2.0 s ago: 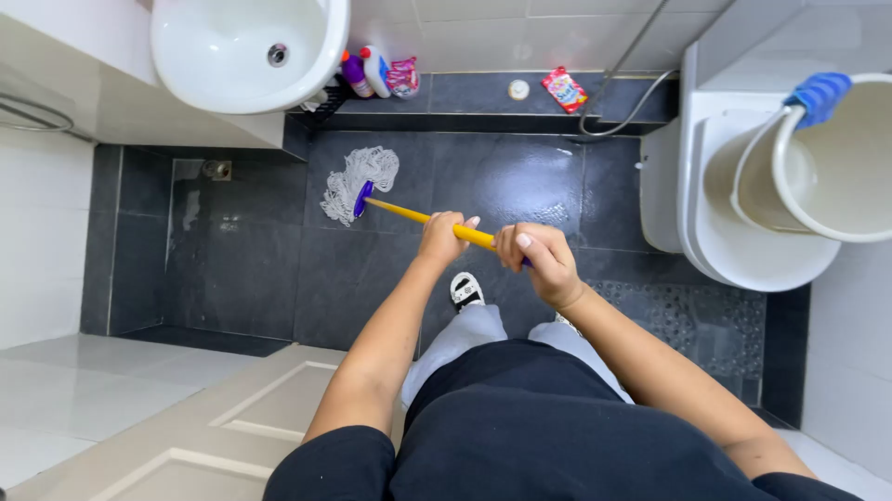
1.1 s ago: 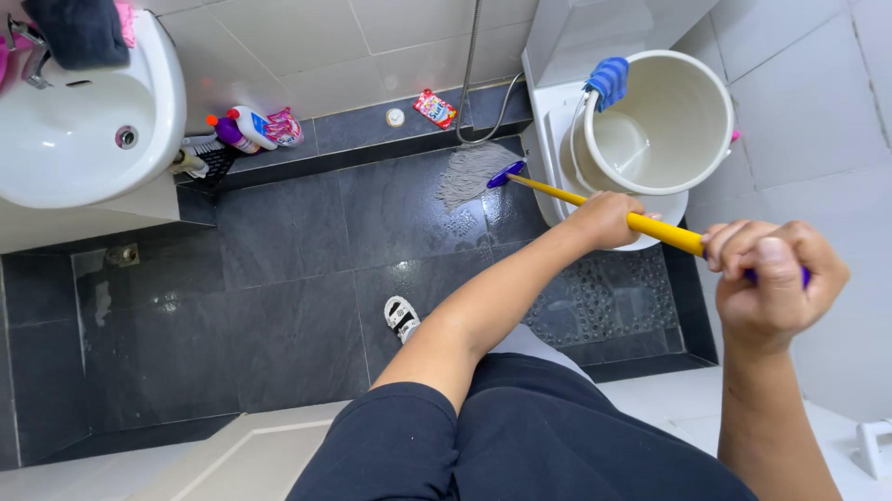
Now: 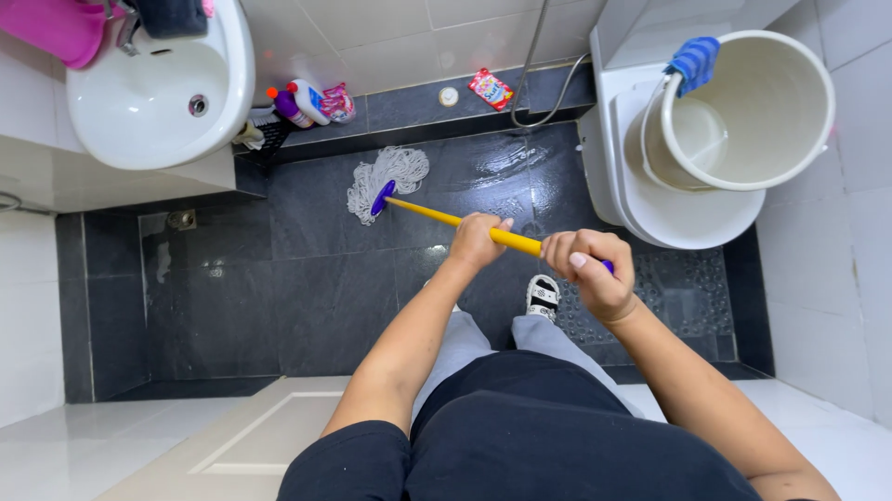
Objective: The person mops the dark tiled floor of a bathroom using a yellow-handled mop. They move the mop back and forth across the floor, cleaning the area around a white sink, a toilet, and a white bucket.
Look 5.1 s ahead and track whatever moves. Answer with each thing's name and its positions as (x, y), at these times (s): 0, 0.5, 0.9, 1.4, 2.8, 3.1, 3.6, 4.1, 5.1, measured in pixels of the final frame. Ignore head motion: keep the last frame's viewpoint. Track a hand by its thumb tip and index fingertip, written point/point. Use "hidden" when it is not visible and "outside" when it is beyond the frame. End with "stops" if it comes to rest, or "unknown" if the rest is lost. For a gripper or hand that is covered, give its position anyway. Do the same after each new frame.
yellow-handled string mop: (435, 214) (542, 178) (627, 143) (630, 142) (512, 206) (439, 225) (407, 246) (546, 281) (496, 279)
left hand: (512, 221)/(495, 236) (647, 193)/(622, 212) (703, 194)/(669, 201) (717, 173)/(717, 173) (623, 220)/(627, 214) (551, 218)/(537, 227) (537, 224)/(512, 243) (657, 312)/(632, 322) (605, 290)/(593, 298)
right hand: (578, 262)/(585, 276) (810, 243)/(786, 266) (781, 243)/(768, 265) outside/(888, 193) (807, 209)/(786, 242) (657, 222)/(650, 244) (671, 280)/(665, 289) (782, 439)/(768, 450) (709, 364)/(698, 374)

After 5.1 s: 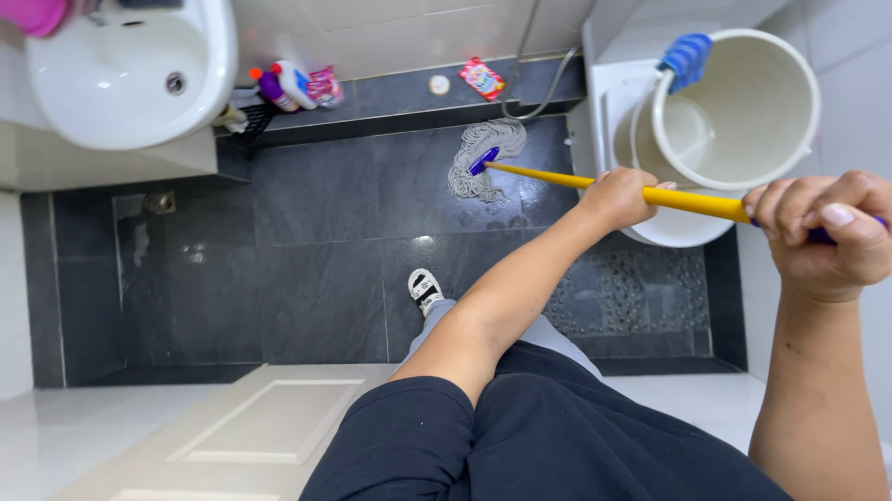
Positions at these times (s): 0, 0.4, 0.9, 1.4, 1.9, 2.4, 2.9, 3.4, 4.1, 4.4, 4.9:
yellow-handled string mop: (551, 177) (443, 189) (362, 203) (497, 170) (537, 179) (426, 187) (286, 207) (285, 195) (526, 106) (519, 51) (359, 19)
left hand: (673, 188)/(656, 203) (545, 187)/(528, 204) (443, 214)/(431, 226) (598, 189)/(580, 201) (654, 210)/(626, 224) (553, 180)/(542, 194) (390, 181)/(389, 198) (384, 189)/(374, 204) (657, 124)/(624, 144) (674, 23)/(644, 61) outside/(484, 6)
right hand: (833, 210)/(815, 229) (601, 235)/(607, 241) (468, 262)/(479, 273) (681, 228)/(674, 255) (747, 248)/(740, 273) (637, 195)/(635, 207) (376, 218)/(389, 215) (379, 245)/(391, 246) (820, 128)/(788, 172) outside outside

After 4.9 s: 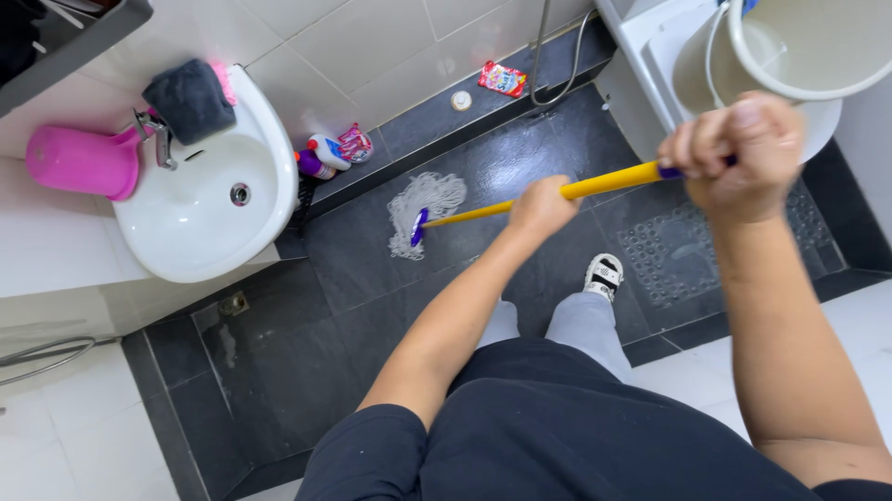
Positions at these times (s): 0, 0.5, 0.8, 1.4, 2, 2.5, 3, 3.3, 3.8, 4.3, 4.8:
yellow-handled string mop: (478, 213) (425, 218) (527, 161) outside outside outside (866, 4) (761, 65) (528, 171) (517, 185) (407, 302)
left hand: (582, 192)/(569, 195) (557, 162)/(538, 159) (712, 105)/(687, 100) outside outside outside outside/(854, 72) (843, 71)/(797, 91) (599, 127)/(581, 148) (610, 127)/(593, 149) (478, 234)/(477, 240)
right hand: (749, 103)/(737, 160) (558, 108)/(567, 151) (792, 13)/(755, 96) outside outside outside outside outside (712, 59)/(704, 117) (644, 131)/(649, 182) (446, 245)/(485, 263)

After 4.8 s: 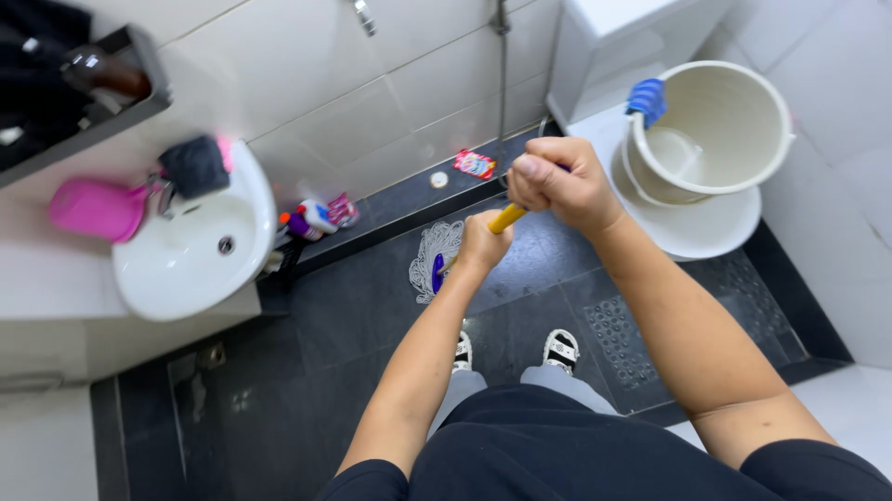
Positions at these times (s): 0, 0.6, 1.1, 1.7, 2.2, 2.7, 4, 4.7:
yellow-handled string mop: (452, 264) (379, 291) (407, 280) (249, 299) (219, 283) (285, 249) (319, 230) (230, 280)
left hand: (508, 218)/(506, 225) (451, 263)/(443, 281) (503, 264)/(491, 278) (345, 279)/(337, 297) (322, 278)/(317, 291) (395, 218)/(387, 236) (436, 196)/(431, 214) (330, 234)/(327, 253)
right hand: (525, 160)/(555, 184) (470, 245)/(490, 273) (546, 252)/(557, 283) (302, 319)/(325, 335) (287, 326)/(308, 344) (400, 208)/(419, 237) (486, 179)/(497, 206) (312, 240)/(341, 261)

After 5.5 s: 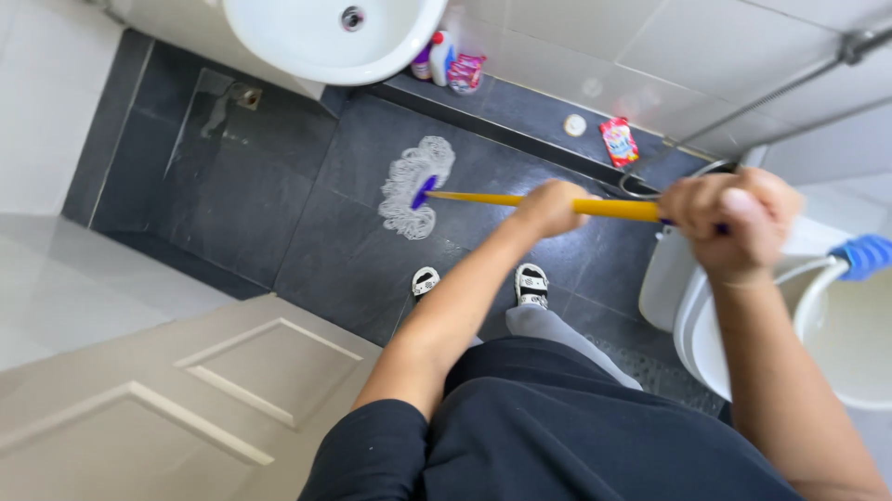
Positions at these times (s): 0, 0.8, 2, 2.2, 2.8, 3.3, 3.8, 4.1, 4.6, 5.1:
yellow-handled string mop: (482, 199) (592, 237) outside outside (849, 454) (753, 481) (717, 401) (660, 408) (548, 452) (548, 423)
left hand: (589, 206)/(582, 209) (692, 255)/(658, 267) outside outside (759, 498)/(739, 463) outside (666, 435)/(679, 431) (603, 412)/(613, 418) (432, 497)/(445, 497) (441, 457)/(451, 451)
right hand: (735, 198)/(725, 227) outside/(852, 353) outside outside outside outside (697, 468)/(643, 451) outside/(560, 481) outside (430, 482)/(415, 480)

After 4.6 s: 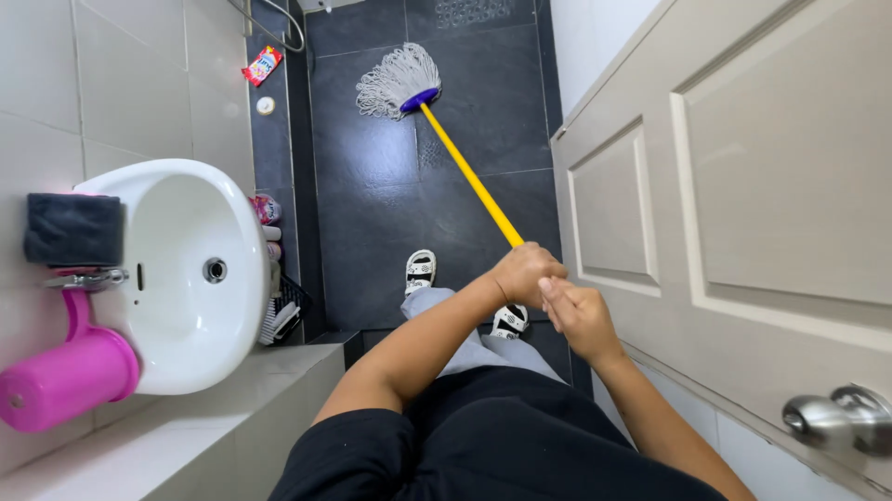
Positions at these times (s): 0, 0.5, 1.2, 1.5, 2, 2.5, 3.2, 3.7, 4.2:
yellow-handled string mop: (471, 177) (460, 182) (453, 178) (489, 224) (479, 210) (437, 136) outside outside (473, 187)
left hand: (555, 298)/(550, 283) (531, 293)/(523, 282) (534, 294)/(527, 283) (601, 372)/(590, 350) (587, 326)/(585, 312) (538, 112)/(523, 113) outside (414, 10)/(390, 26) (562, 226)/(538, 248)
right hand: (546, 278)/(554, 316) (510, 288)/(519, 308) (512, 284)/(523, 307) (589, 359)/(591, 387) (591, 317)/(588, 341) (543, 73)/(553, 87) outside outside/(369, 33) (610, 309)/(593, 328)

